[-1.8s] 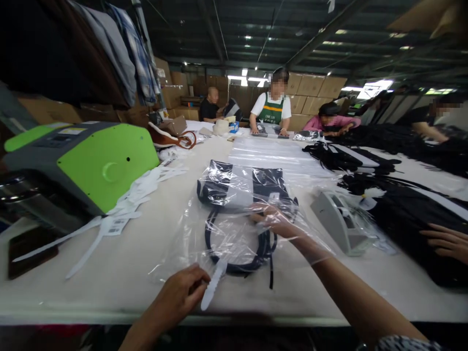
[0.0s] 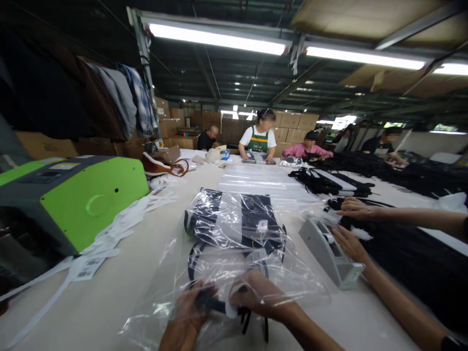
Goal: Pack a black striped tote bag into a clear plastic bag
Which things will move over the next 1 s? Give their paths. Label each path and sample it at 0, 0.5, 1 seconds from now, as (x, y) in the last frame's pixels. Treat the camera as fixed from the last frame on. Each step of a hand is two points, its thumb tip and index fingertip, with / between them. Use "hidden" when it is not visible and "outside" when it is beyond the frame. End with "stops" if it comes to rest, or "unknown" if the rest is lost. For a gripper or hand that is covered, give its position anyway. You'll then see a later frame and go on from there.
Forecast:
left hand: (204, 281)/(204, 281) (216, 286)/(214, 292) (223, 308)/(219, 293)
right hand: (232, 301)/(232, 304) (218, 283)/(223, 291) (241, 262)/(241, 267)

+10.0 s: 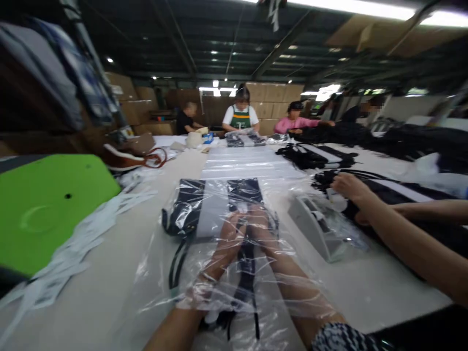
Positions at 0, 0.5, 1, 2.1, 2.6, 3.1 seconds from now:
black striped tote bag: (217, 220) (200, 242) (200, 242) (225, 244) (219, 242) (213, 239)
clear plastic bag: (221, 252) (217, 269) (217, 283) (225, 275) (224, 274) (223, 272)
left hand: (240, 226)/(241, 218) (158, 301)/(156, 281) (182, 341)/(186, 314) unknown

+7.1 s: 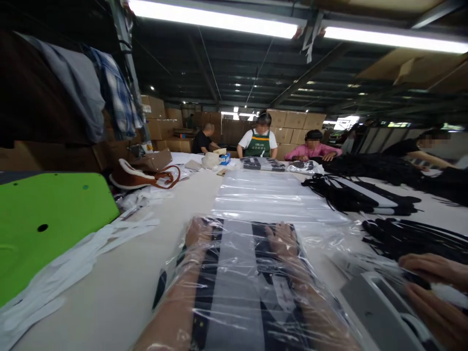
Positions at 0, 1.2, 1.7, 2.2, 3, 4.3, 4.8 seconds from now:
black striped tote bag: (238, 288) hidden outside outside (246, 327) (242, 295) (249, 347)
clear plastic bag: (238, 297) hidden outside outside (246, 318) (241, 298) outside

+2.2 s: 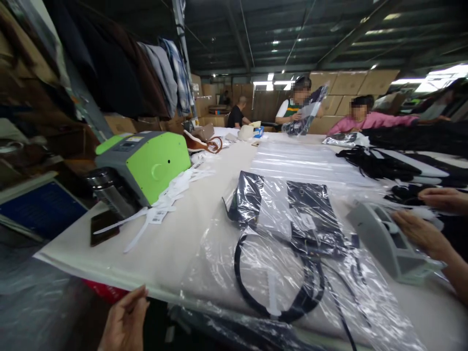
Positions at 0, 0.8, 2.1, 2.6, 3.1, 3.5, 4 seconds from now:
black striped tote bag: (276, 216) (276, 213) (272, 211) (279, 207) stops
clear plastic bag: (276, 253) (273, 223) (270, 219) (273, 235) stops
left hand: (145, 298)/(143, 289) (257, 178)/(254, 170) (250, 184)/(243, 177) unknown
right hand: (393, 246)/(371, 222) (304, 184)/(306, 179) (302, 184)/(309, 181) (273, 249)/(270, 221) (274, 224)/(270, 209) (278, 269)/(276, 234) (281, 295)/(275, 265)

